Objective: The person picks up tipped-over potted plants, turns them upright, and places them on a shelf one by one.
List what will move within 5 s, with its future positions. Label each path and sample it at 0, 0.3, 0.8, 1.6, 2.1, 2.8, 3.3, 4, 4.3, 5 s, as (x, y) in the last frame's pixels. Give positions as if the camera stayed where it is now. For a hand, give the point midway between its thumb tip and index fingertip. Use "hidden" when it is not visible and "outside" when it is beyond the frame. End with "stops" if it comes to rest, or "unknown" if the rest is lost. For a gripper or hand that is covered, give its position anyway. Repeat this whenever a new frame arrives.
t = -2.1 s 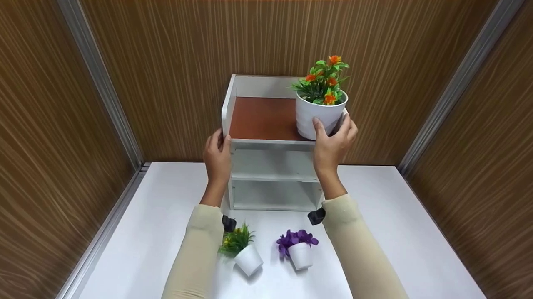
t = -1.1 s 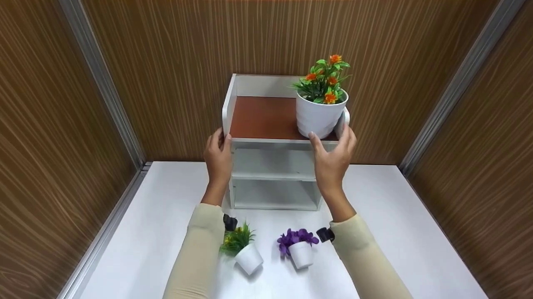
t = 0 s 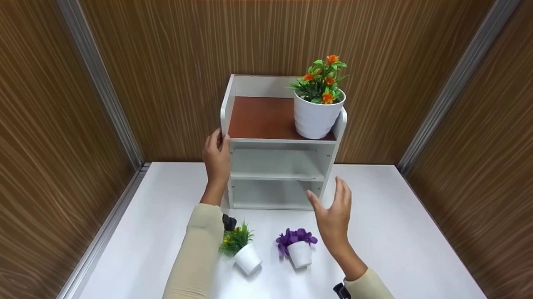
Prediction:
small white pot with purple flowers: (298, 247) (298, 247) (298, 247) (298, 247) (298, 247) (296, 245) (297, 243) (294, 231) stops
right hand: (326, 184) (318, 201) (309, 226) (310, 242) (309, 245) (306, 248) (307, 245) (304, 233) (303, 235) (302, 237)

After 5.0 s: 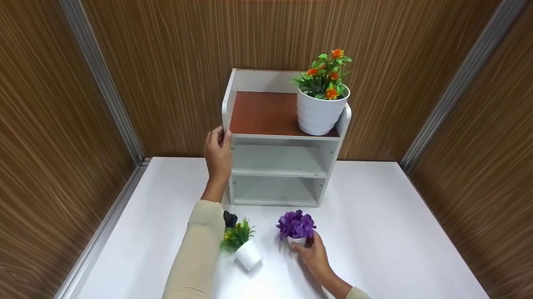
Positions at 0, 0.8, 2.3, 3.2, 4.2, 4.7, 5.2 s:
small white pot with purple flowers: (297, 231) (296, 233) (300, 215) (300, 185) (291, 151) (286, 137) (283, 124)
right hand: (303, 234) (302, 237) (305, 218) (303, 189) (295, 157) (289, 143) (286, 130)

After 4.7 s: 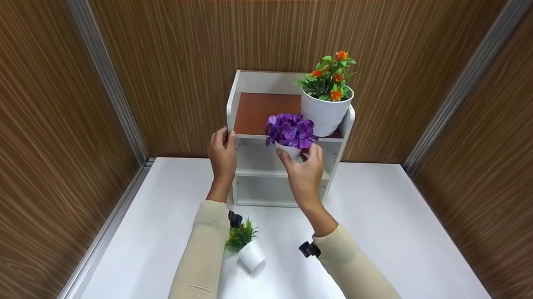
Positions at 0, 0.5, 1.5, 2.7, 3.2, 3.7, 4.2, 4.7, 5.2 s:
small white pot with purple flowers: (290, 138) (287, 125) (283, 116) stops
right hand: (293, 144) (289, 131) (287, 122) (285, 118) (287, 120) (290, 127) (289, 155) (272, 194) (267, 209)

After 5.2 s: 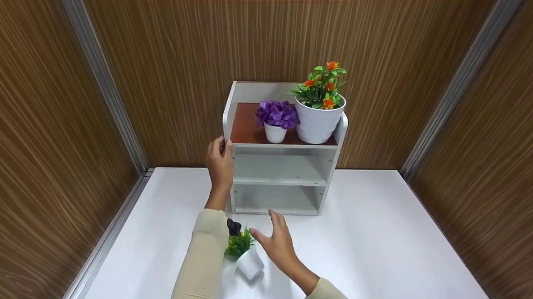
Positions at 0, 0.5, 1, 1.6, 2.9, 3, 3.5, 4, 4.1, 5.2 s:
small white pot with yellow flowers: (245, 254) (245, 254) (245, 254) (245, 253) (246, 242) (247, 242) (249, 244) (255, 244) (255, 245) (256, 249)
right hand: (264, 217) (261, 233) (257, 247) (256, 252) (257, 247) (257, 247) (261, 250) (262, 252) stops

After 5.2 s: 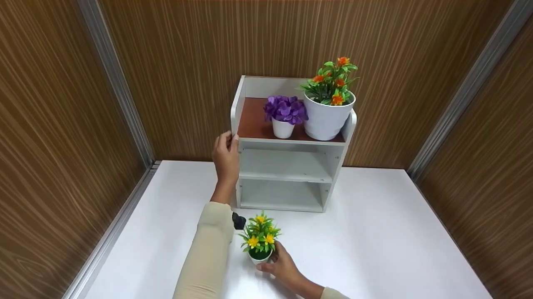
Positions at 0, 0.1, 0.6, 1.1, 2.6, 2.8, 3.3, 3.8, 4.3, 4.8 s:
small white pot with yellow flowers: (261, 243) (261, 243) (261, 241) (263, 239) (272, 180) (269, 169) (264, 145) (260, 125) (257, 116) (253, 112)
right hand: (267, 249) (266, 249) (268, 247) (270, 245) (276, 191) (273, 181) (268, 159) (263, 138) (261, 130) (258, 126)

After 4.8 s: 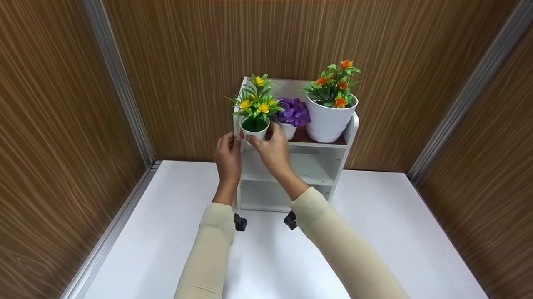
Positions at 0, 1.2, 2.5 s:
right hand: (261, 128) (259, 123) (268, 137)

